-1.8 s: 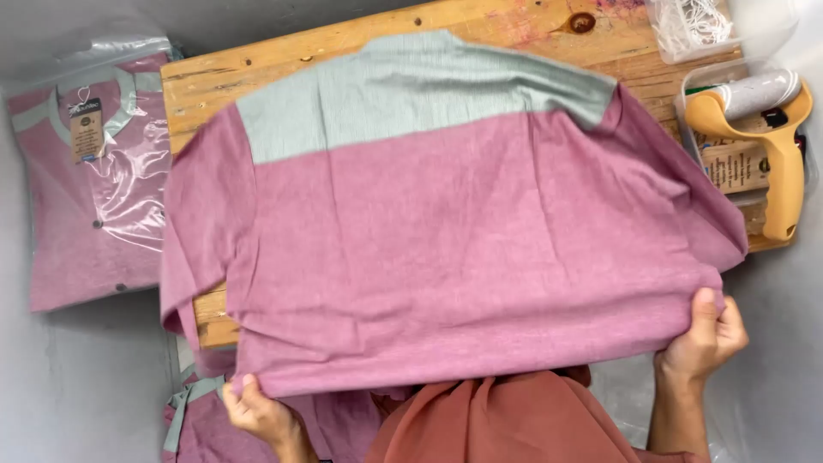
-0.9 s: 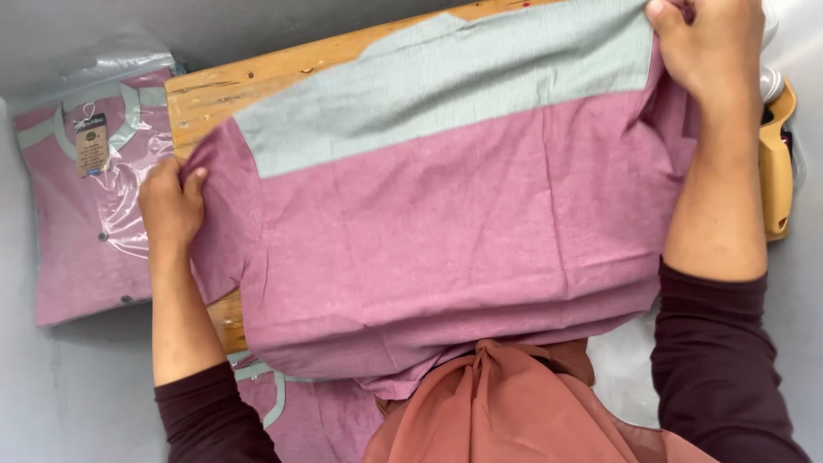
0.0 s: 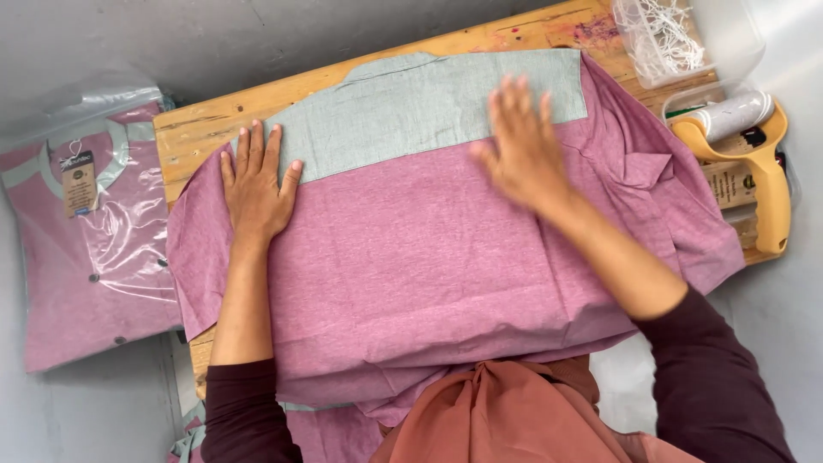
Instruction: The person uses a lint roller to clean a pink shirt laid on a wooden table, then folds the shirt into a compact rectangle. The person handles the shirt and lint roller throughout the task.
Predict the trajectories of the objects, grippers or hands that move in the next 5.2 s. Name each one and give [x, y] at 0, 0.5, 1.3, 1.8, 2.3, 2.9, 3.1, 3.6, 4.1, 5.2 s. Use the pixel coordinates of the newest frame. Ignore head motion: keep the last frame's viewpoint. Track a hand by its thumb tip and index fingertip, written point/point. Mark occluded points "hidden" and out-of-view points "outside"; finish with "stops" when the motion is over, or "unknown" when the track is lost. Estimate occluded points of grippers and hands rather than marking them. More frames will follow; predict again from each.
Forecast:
yellow-handled lint roller: [746, 148] [746, 148] [321, 145] [441, 112] [296, 103] [564, 146] [458, 74] [607, 217] [519, 64] [479, 186]
left hand: [298, 162]/[276, 125] [273, 162]/[271, 142] [208, 158]/[199, 132] [203, 152]/[200, 131] [217, 151]/[217, 135] [220, 149]/[223, 136] [224, 154]/[226, 141] [224, 150]/[222, 138] [228, 153]/[227, 141] [228, 155]/[237, 152]
right hand: [466, 146]/[494, 85] [714, 189]/[694, 175] [337, 144]/[338, 132] [464, 107]/[460, 85] [315, 94]/[342, 100] [575, 142]/[585, 134] [463, 80]/[485, 55] [626, 239]/[642, 205] [520, 80]/[535, 51] [496, 199]/[484, 169]

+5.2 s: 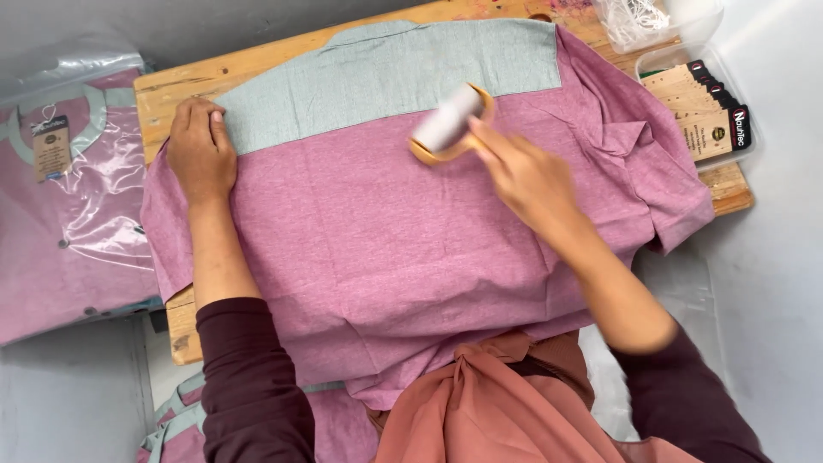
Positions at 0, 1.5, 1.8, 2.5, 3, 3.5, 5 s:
pink shirt with grey-green yoke: [414, 203] [420, 192] [420, 187] [416, 201] stops
yellow-handled lint roller: [463, 134] [420, 219] [217, 281] [348, 283] [398, 265] [256, 121] [545, 175]
left hand: [212, 116]/[221, 115] [235, 348]/[210, 348] [233, 357]/[212, 354] [171, 299]/[176, 286] [223, 168]/[223, 164] [194, 134]/[205, 129] [203, 137]/[210, 120]
right hand: [480, 149]/[467, 122] [440, 223]/[421, 221] [233, 285]/[218, 280] [369, 286]/[345, 273] [431, 270]/[398, 256] [288, 134]/[257, 105] [573, 213]/[552, 182]

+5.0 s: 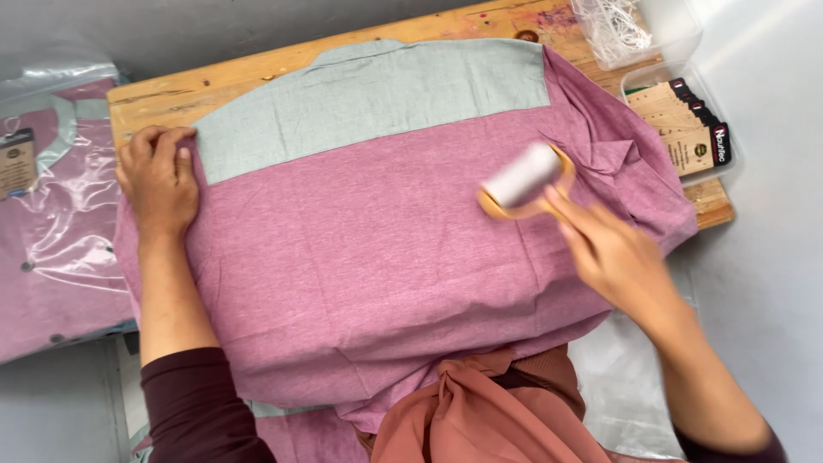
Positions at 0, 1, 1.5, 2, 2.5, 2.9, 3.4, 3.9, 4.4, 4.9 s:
pink shirt with grey-green yoke: [405, 221] [405, 221] [405, 221] [405, 221] [405, 209] [394, 213] [396, 214] [389, 216] [391, 217] [397, 218]
yellow-handled lint roller: [538, 193] [555, 160] [510, 239] [638, 241] [239, 305] [425, 228] [213, 319] [345, 222] [322, 218] [258, 99]
left hand: [184, 152]/[191, 134] [182, 152]/[191, 135] [214, 217]/[200, 187] [197, 404]/[193, 400] [215, 373]/[226, 376] [205, 373]/[224, 388] stops
right hand: [566, 231]/[545, 200] [572, 195]/[560, 158] [545, 258]/[517, 239] [689, 249]/[660, 231] [271, 301]/[246, 305] [455, 224]/[428, 224] [250, 309]/[218, 316] [385, 230]/[346, 214] [357, 233]/[324, 211] [276, 113]/[257, 96]

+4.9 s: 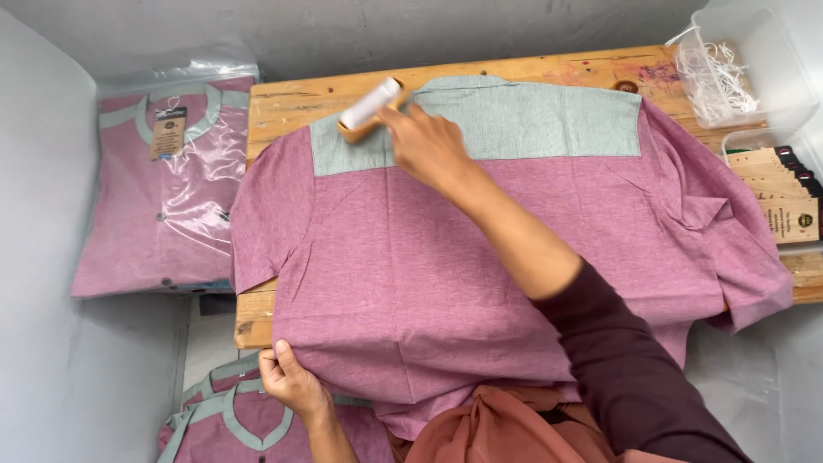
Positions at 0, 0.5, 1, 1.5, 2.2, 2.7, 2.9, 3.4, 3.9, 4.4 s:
yellow-handled lint roller: [381, 114] [557, 218] [485, 92] [682, 268] [688, 264] [509, 195] [484, 178] [559, 300] [425, 294] [758, 307]
right hand: [394, 128]/[379, 111] [589, 240]/[562, 210] [501, 110]/[486, 86] [724, 311]/[697, 264] [720, 313]/[701, 271] [532, 222]/[510, 206] [508, 209]/[485, 188] [600, 325]/[570, 316] [455, 307]/[432, 305] outside/[789, 311]

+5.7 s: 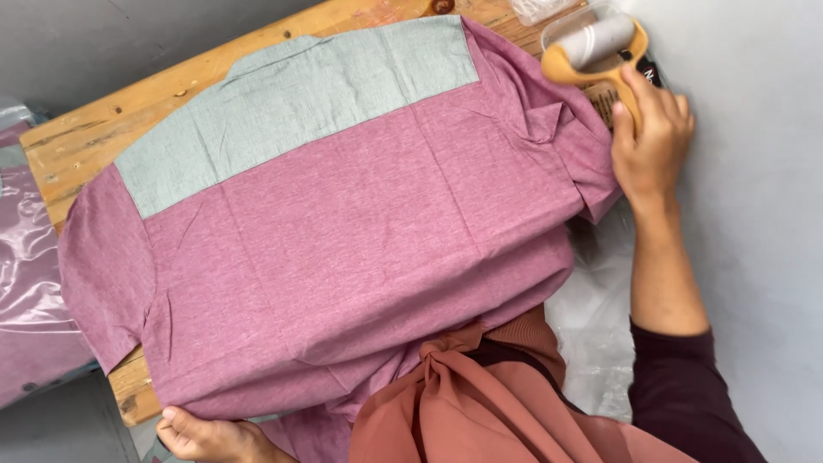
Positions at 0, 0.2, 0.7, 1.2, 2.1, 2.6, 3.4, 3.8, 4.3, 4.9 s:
pink shirt with grey-green yoke: [347, 219] [345, 219] [357, 218] [317, 192] [324, 172] [311, 187] stops
yellow-handled lint roller: [610, 67] [609, 67] [609, 67] [609, 67] [609, 67] [609, 67] [301, 115] [168, 135] [225, 133] [149, 87]
left hand: [165, 414]/[191, 409] [178, 419]/[194, 429] [161, 431]/[169, 433] outside [53, 140]/[32, 135] [88, 179]/[77, 159] [61, 197]/[23, 172] [25, 204]/[8, 179] [73, 187]/[40, 180] [69, 197]/[71, 173]
right hand: [623, 107]/[630, 72] [622, 190]/[608, 187] [607, 229]/[609, 224] outside outside [365, 70]/[351, 23] unknown

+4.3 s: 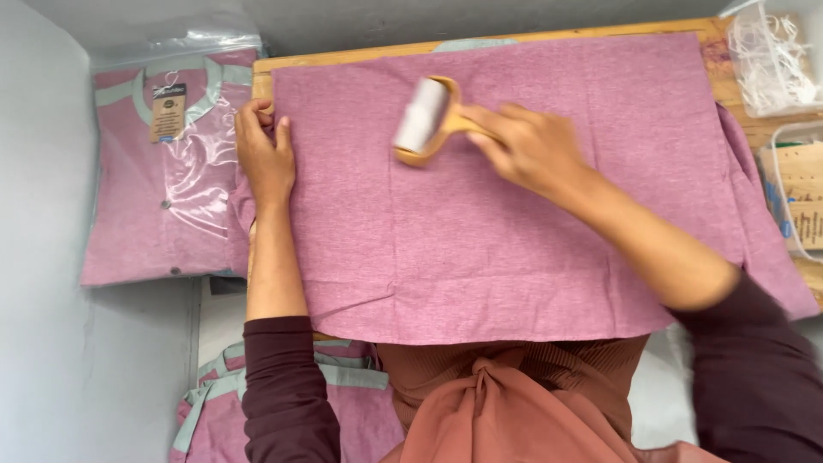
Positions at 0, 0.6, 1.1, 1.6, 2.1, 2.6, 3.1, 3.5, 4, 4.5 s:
yellow-handled lint roller: [445, 121] [388, 60] [631, 215] [508, 67] [643, 208] [591, 117] [651, 137] [633, 98] [686, 124] [710, 186]
left hand: [286, 120]/[270, 106] [277, 127]/[287, 108] [276, 126]/[287, 107] [274, 127]/[288, 109] [274, 127]/[287, 108] stops
right hand: [471, 138]/[457, 117] [409, 81]/[403, 54] [661, 235]/[642, 197] [528, 104]/[522, 67] [670, 237]/[654, 201] [609, 153]/[605, 112] [671, 165]/[661, 138] [649, 133]/[649, 97] [704, 153]/[698, 121] [735, 228]/[725, 188]

